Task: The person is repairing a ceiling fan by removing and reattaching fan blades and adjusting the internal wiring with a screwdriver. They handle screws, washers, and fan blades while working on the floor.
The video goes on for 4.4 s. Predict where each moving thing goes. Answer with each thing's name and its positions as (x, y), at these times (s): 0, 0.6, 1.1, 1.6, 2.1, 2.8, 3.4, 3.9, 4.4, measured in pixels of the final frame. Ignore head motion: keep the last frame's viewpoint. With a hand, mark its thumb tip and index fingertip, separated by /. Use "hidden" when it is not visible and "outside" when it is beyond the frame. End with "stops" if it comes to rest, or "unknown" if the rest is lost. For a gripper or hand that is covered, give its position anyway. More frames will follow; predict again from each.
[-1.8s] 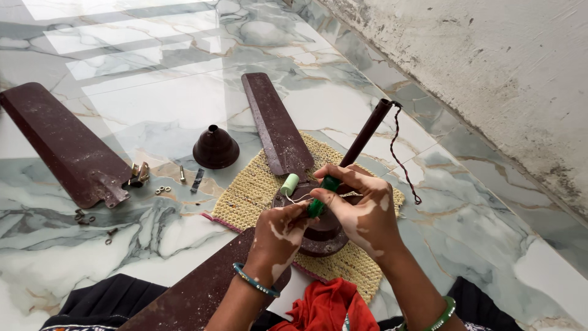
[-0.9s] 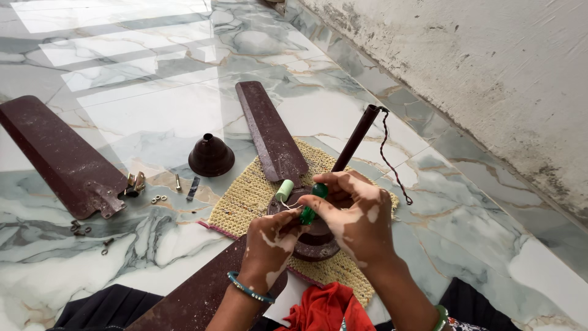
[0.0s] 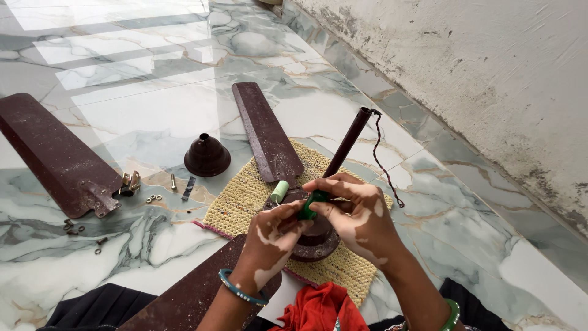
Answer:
green-handled screwdriver: (307, 211) (304, 211) (292, 215) (313, 210) (316, 210) (305, 210) (304, 211) stops
right hand: (314, 206)/(306, 190) (298, 199)/(301, 182) (291, 211)/(285, 196) (316, 197)/(324, 182) (319, 195)/(328, 183) (305, 195)/(308, 185) (303, 196)/(306, 182) (304, 192)/(307, 180) (307, 198)/(299, 185)

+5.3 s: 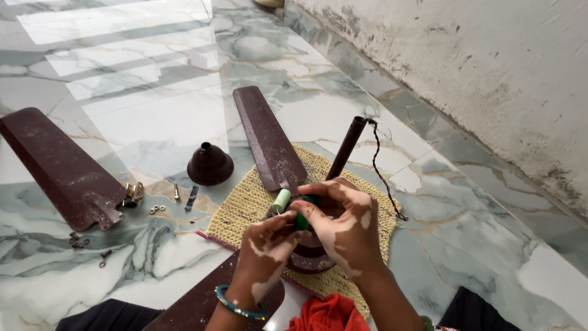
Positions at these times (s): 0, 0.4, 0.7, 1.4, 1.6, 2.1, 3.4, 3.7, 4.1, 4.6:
green-handled screwdriver: (301, 221) (300, 220) (302, 219) (309, 220) (311, 221) (310, 209) (302, 214) (303, 216) (302, 222) (309, 228)
left hand: (301, 234)/(303, 222) (300, 236)/(303, 220) (301, 233)/(302, 218) (307, 234)/(306, 215) (306, 232)/(309, 216) (298, 231)/(307, 215) (297, 228)/(301, 213) (299, 230)/(303, 218) (306, 229)/(307, 221) (276, 327)/(252, 272)
right hand: (299, 205)/(302, 193) (299, 205)/(300, 193) (299, 204)/(313, 191) (310, 204)/(318, 195) (312, 209)/(316, 196) (302, 215)/(306, 191) (294, 204)/(299, 190) (296, 207)/(295, 195) (295, 217)/(293, 191) (302, 205)/(330, 195)

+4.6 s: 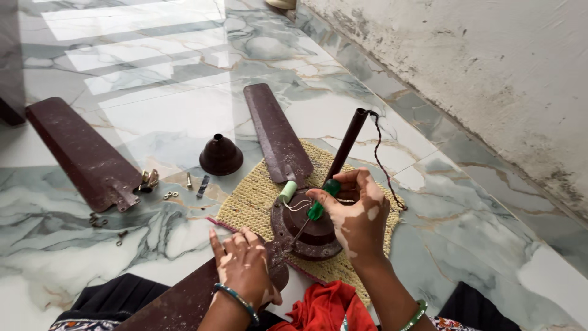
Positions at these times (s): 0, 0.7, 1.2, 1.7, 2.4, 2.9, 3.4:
green-handled screwdriver: (316, 211) (299, 204) (290, 206) (285, 207) (280, 210) (282, 204) (283, 205)
maroon ceiling fan with downrod and two blades: (310, 222) (304, 222) (302, 222) stops
left hand: (282, 306)/(260, 256) (249, 285)/(246, 234) (233, 288)/(244, 208) (237, 288)/(242, 206) (242, 290)/(244, 209) (291, 219)/(293, 201) (288, 220)/(287, 201)
right hand: (310, 190)/(337, 181) (297, 186)/(315, 176) (292, 196)/(293, 178) (285, 194)/(294, 171) (278, 199)/(285, 178) (275, 198)/(283, 180) (282, 198)/(276, 185)

